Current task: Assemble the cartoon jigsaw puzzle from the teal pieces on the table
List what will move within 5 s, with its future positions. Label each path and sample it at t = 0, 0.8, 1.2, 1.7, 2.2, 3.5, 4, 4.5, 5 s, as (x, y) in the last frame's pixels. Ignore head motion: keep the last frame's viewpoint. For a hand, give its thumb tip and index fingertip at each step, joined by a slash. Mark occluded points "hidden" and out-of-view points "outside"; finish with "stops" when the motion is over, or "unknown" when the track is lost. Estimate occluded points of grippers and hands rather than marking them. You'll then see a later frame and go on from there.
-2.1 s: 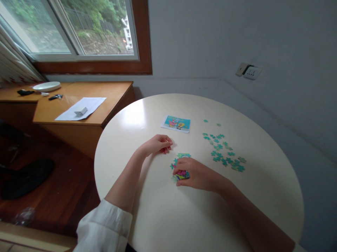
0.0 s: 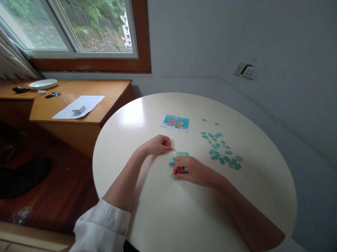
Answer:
pale green jigsaw piece: (173, 177) (174, 177) (174, 176) (170, 163) stops
left hand: (174, 150)/(169, 150) (170, 178)/(164, 172) (170, 178)/(165, 172) (169, 165)/(168, 168) (194, 204)/(189, 175) (175, 137)/(172, 143) (173, 135)/(169, 141) stops
right hand: (176, 175)/(176, 178) (184, 172)/(183, 174) (185, 173)/(184, 175) (182, 162)/(183, 163) (189, 147)/(190, 149) (228, 141)/(219, 139) (225, 144)/(219, 144) (214, 158)/(212, 154) (214, 157)/(214, 155)

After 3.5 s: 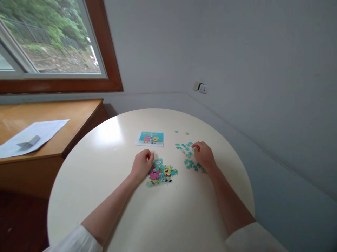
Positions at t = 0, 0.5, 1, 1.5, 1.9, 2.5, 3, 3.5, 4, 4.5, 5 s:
teal jigsaw piece: hidden hidden (189, 164) (189, 163) (183, 154) (176, 154) (173, 163) stops
left hand: (152, 154)/(150, 161) (150, 152)/(147, 159) (150, 151)/(146, 158) (150, 151)/(146, 159) (150, 151)/(146, 159) (152, 153)/(149, 159) (168, 170)/(162, 169) (169, 173)/(166, 170) (169, 173)/(167, 169) (170, 173)/(168, 168) (166, 166)/(166, 166)
right hand: (198, 148)/(192, 147) (196, 151)/(192, 152) (190, 167)/(188, 163) (190, 166)/(190, 164) (183, 158)/(183, 153) (176, 156)/(175, 152) (173, 164)/(172, 163) (172, 165)/(172, 165) (173, 165)/(171, 165) (174, 161)/(174, 162) (175, 162)/(175, 163)

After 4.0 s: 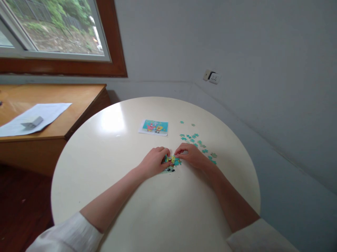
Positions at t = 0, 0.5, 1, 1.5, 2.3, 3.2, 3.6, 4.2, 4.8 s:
left hand: (172, 163)/(170, 159) (172, 163)/(170, 158) (169, 156)/(169, 156) (153, 144)/(155, 144) stops
right hand: (176, 155)/(174, 156) (177, 152)/(177, 152) (178, 153)/(178, 154) (191, 139)/(189, 140) (204, 136)/(198, 132) (227, 133)/(224, 124) (230, 136)/(230, 125) (217, 153)/(215, 151) (214, 157)/(213, 155)

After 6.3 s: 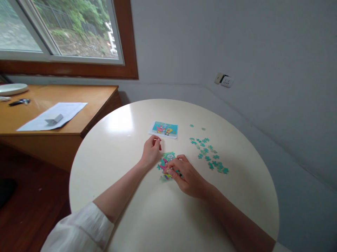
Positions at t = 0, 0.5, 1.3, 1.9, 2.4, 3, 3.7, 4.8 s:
pale green and teal jigsaw piece: (167, 169) (166, 174) (186, 148) (182, 149) (183, 153) (190, 169) (188, 172) (187, 173)
right hand: (169, 169)/(168, 172) (167, 173)/(166, 177) (187, 149)/(182, 144) (183, 150)/(184, 148) (184, 154)/(183, 152) (189, 170)/(193, 169) (188, 172)/(191, 171) (188, 173)/(192, 172)

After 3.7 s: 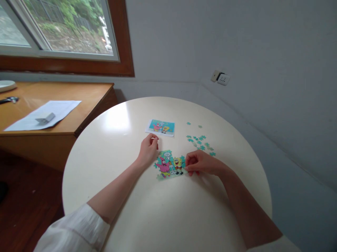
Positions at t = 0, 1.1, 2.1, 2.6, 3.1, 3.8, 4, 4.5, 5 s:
pale green and teal jigsaw piece: (185, 170) (184, 171) (176, 163) stops
left hand: (157, 138)/(158, 141) (157, 139)/(158, 142) (179, 155)/(178, 141) (186, 172)/(188, 155) (181, 166)/(178, 150) (184, 167)/(180, 147) (179, 166)/(175, 149) (172, 154)/(167, 140) (174, 159)/(169, 145)
right hand: (185, 170)/(188, 169) (185, 171)/(189, 170) (191, 142)/(199, 147) (199, 139)/(203, 144) (202, 139)/(206, 144) (205, 139)/(208, 143) (207, 138)/(209, 142) (216, 143)/(212, 140) (212, 142)/(207, 140)

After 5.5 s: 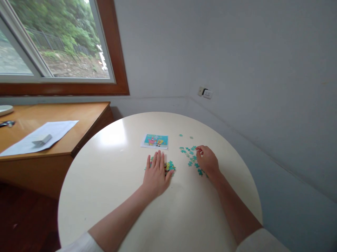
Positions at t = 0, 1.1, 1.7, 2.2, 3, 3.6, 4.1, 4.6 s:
left hand: (172, 171)/(164, 155) (169, 170)/(168, 160) (138, 151)/(140, 149) stops
right hand: (200, 152)/(195, 150) (195, 154)/(188, 152) (210, 149)/(204, 145) (202, 151)/(198, 149) (197, 154)/(197, 153) (198, 154)/(199, 152) (197, 155)/(195, 152) (190, 156)/(190, 154)

